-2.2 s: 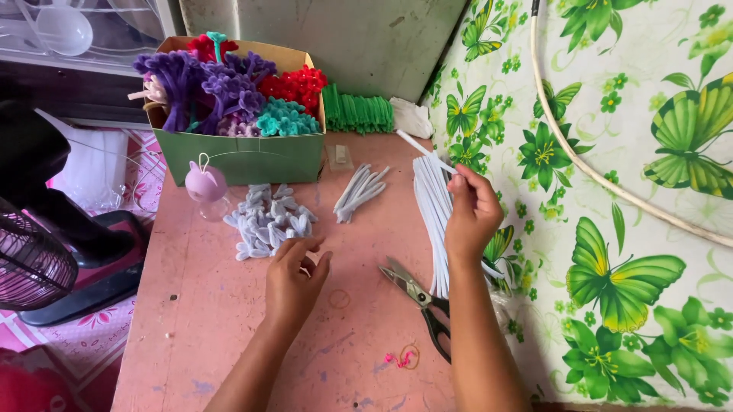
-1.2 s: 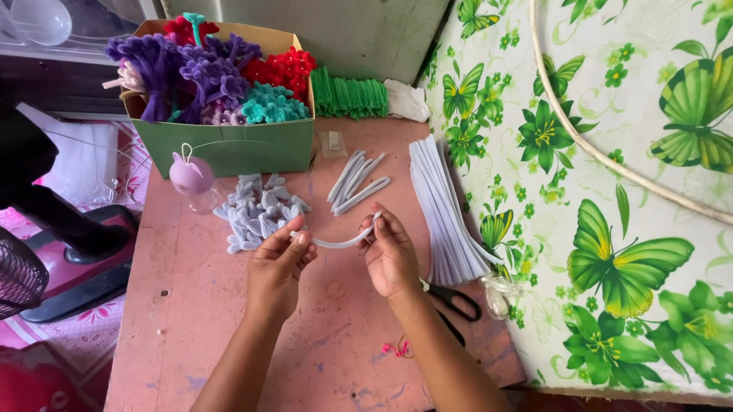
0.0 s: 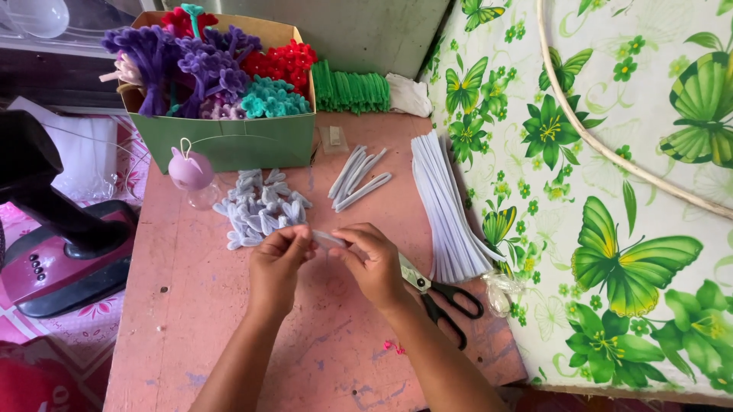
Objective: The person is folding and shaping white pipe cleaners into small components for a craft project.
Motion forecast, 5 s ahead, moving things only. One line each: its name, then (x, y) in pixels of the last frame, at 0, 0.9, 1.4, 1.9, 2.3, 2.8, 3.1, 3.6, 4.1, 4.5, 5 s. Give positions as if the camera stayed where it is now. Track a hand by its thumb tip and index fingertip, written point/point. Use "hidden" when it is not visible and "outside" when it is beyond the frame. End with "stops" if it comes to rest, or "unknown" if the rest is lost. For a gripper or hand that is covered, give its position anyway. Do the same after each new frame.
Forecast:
white pipe cleaner: (328, 239) (331, 250) (352, 241) (328, 227) (336, 229) (341, 238) (343, 242) (345, 238) (339, 237) (352, 245) (344, 237)
left hand: (307, 232)/(310, 230) (323, 240)/(322, 237) (351, 267)/(347, 262) (324, 243)/(326, 244) (330, 244)/(330, 247) (334, 250)/(334, 251) (333, 257)/(334, 261) (328, 251)/(327, 250) (321, 245)/(324, 246) (331, 244)/(332, 247) (328, 242)/(328, 244)
right hand: (330, 247)/(331, 233) (341, 243)/(339, 230) (354, 235)/(358, 218) (364, 227)/(362, 222) (328, 250)/(335, 249) (336, 250)/(336, 241) (338, 255)/(335, 252) (336, 253)/(336, 246) (334, 253)/(333, 241) (335, 251)/(336, 255) (331, 251)/(336, 238)

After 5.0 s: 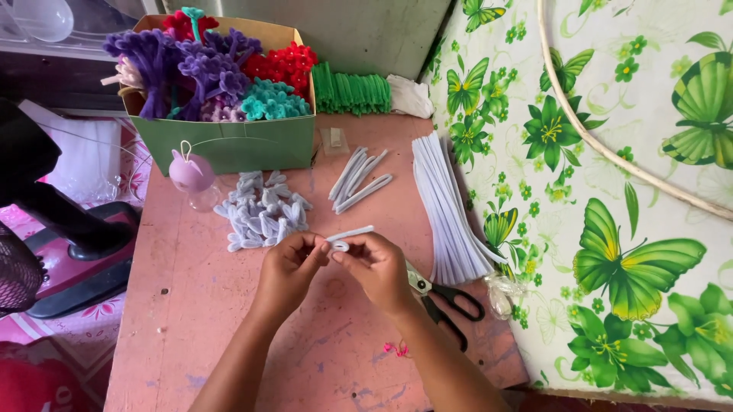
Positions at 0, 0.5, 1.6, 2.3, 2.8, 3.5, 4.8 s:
white pipe cleaner: (344, 239) (346, 240) (344, 252) (338, 256) (331, 258) (333, 248) (331, 240)
left hand: (328, 245)/(328, 247) (337, 249)/(335, 253) (341, 251)/(337, 254) (331, 250)/(335, 257) (325, 245)/(328, 252) (325, 244)/(326, 244) (333, 249)/(335, 244)
right hand: (331, 254)/(336, 240) (338, 253)/(340, 245) (352, 252)/(337, 246) (343, 254)/(340, 259) (333, 250)/(331, 245) (334, 251)/(334, 235) (346, 241)/(340, 236)

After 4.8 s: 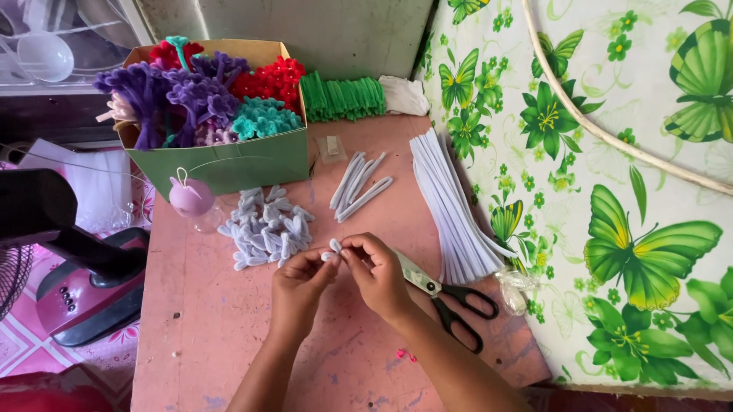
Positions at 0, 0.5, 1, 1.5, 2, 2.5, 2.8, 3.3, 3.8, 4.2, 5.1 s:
white pipe cleaner: (331, 252) (326, 253) (322, 254) (297, 239) hidden hidden hidden hidden hidden hidden hidden
white pipe cleaner: (364, 197) (364, 197) (364, 197) (364, 197) (362, 202) (366, 218) (336, 239) (334, 236) (337, 256) (332, 259) (327, 249)
white pipe cleaner: (366, 200) (366, 200) (366, 200) (366, 200) (386, 202) (383, 208) stops
left hand: (334, 260)/(336, 255) (333, 259)/(335, 257) (329, 258)/(333, 264) (301, 245)/(295, 240) (279, 247)/(269, 222) (343, 261)/(341, 249) (305, 247)/(309, 234) (286, 245)/(293, 245) (319, 253)/(316, 247) (325, 256)/(323, 249) (300, 246)/(304, 245)
right hand: (346, 252)/(339, 248) (343, 255)/(337, 251) (333, 256)/(343, 270) (356, 232)/(352, 217) (348, 215)/(347, 213) (378, 233)/(374, 230) (375, 230)/(373, 226) (381, 224)/(378, 222) (351, 241)/(346, 233) (339, 255)/(332, 252) (342, 251)/(340, 241)

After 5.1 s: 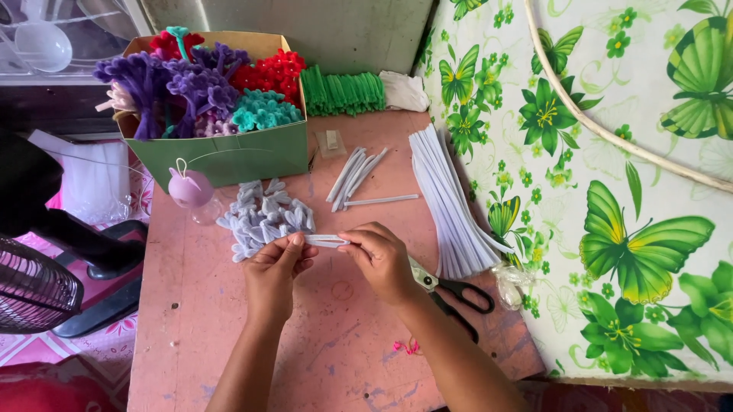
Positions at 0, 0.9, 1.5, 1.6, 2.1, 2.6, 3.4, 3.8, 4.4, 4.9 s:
white pipe cleaner: (381, 200) (374, 202) (321, 241) (331, 232) (324, 241) (335, 235) (323, 246) (319, 246) (312, 238) (318, 238)
left hand: (298, 238)/(302, 237) (318, 246)/(319, 244) (287, 236)/(293, 225) (280, 235)/(288, 221) (291, 237)/(293, 227) (304, 245)/(306, 227) (319, 249)/(322, 242) (320, 245)/(318, 239) (287, 235)/(290, 233) (294, 237)/(297, 233)
right hand: (340, 243)/(338, 233) (390, 203)/(389, 197) (346, 244)/(344, 236) (358, 239)/(359, 230) (351, 242)/(349, 234) (366, 227)/(356, 220) (330, 243)/(323, 240) (325, 249)/(317, 242) (319, 254)/(321, 228) (327, 243)/(329, 230)

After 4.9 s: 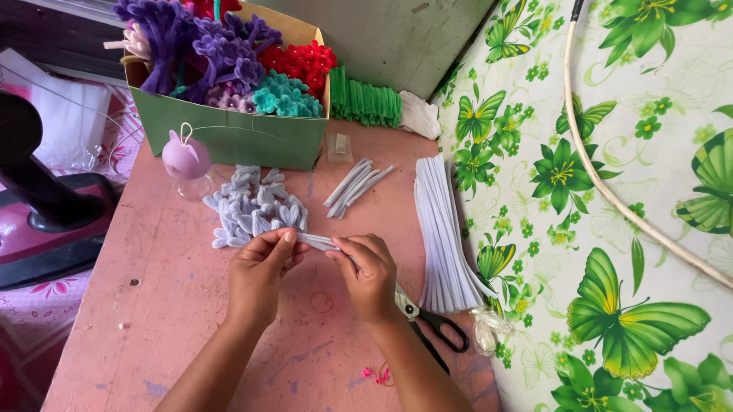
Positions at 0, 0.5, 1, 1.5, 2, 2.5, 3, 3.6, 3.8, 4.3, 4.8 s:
white pipe cleaner: (318, 241) (321, 245) (329, 257) (334, 266) stops
white pipe cleaner: hidden hidden (378, 186) (393, 203) (327, 237) (338, 235) (338, 252) (319, 259) (318, 261) (312, 245) (312, 245)
left hand: (291, 235)/(294, 231) (295, 238)/(297, 236) (313, 260)/(311, 253) (322, 268)/(322, 258) (305, 241)/(304, 228) (299, 240)/(302, 240) (306, 239)/(304, 238) (315, 249)/(316, 245) (316, 249)/(317, 247) (286, 233)/(289, 234) (288, 234)/(291, 237)
right hand: (327, 249)/(332, 237) (342, 244)/(347, 230) (349, 208)/(349, 204) (443, 201)/(443, 192) (371, 236)/(367, 233) (387, 228)/(386, 228) (366, 238)/(366, 227) (320, 259)/(319, 253) (320, 259)/(318, 252) (316, 260)/(325, 236) (321, 256)/(330, 245)

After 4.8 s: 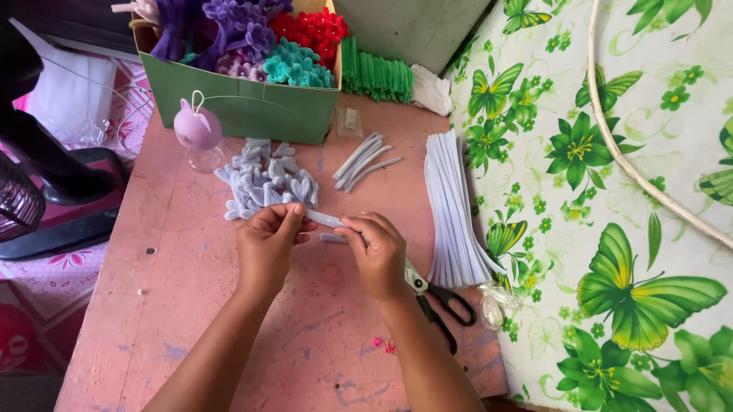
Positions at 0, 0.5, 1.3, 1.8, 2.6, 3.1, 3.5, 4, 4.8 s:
white pipe cleaner: (324, 219) (326, 218) (339, 231) (345, 232) (352, 238) (352, 238) (352, 238) (352, 238) hidden
white pipe cleaner: hidden hidden (381, 161) (382, 174) (354, 211) (365, 213) (360, 213) (357, 225) (344, 232)
white pipe cleaner: hidden hidden (388, 158) (378, 181) (396, 178) stops
left hand: (300, 207)/(303, 211) (304, 207)/(307, 213) (323, 236)/(327, 221) (330, 235)/(335, 221) (304, 217)/(313, 203) (338, 237)/(333, 212) (316, 219)/(322, 208) (320, 216)/(321, 209) (337, 232)/(339, 222)
right hand: (333, 229)/(342, 219) (337, 226)/(343, 220) (363, 174)/(356, 175) (388, 174)/(379, 164) (392, 211)/(385, 203) (399, 212)/(393, 208) (400, 212)/(397, 207) (399, 213)/(393, 203) (352, 231)/(349, 227)

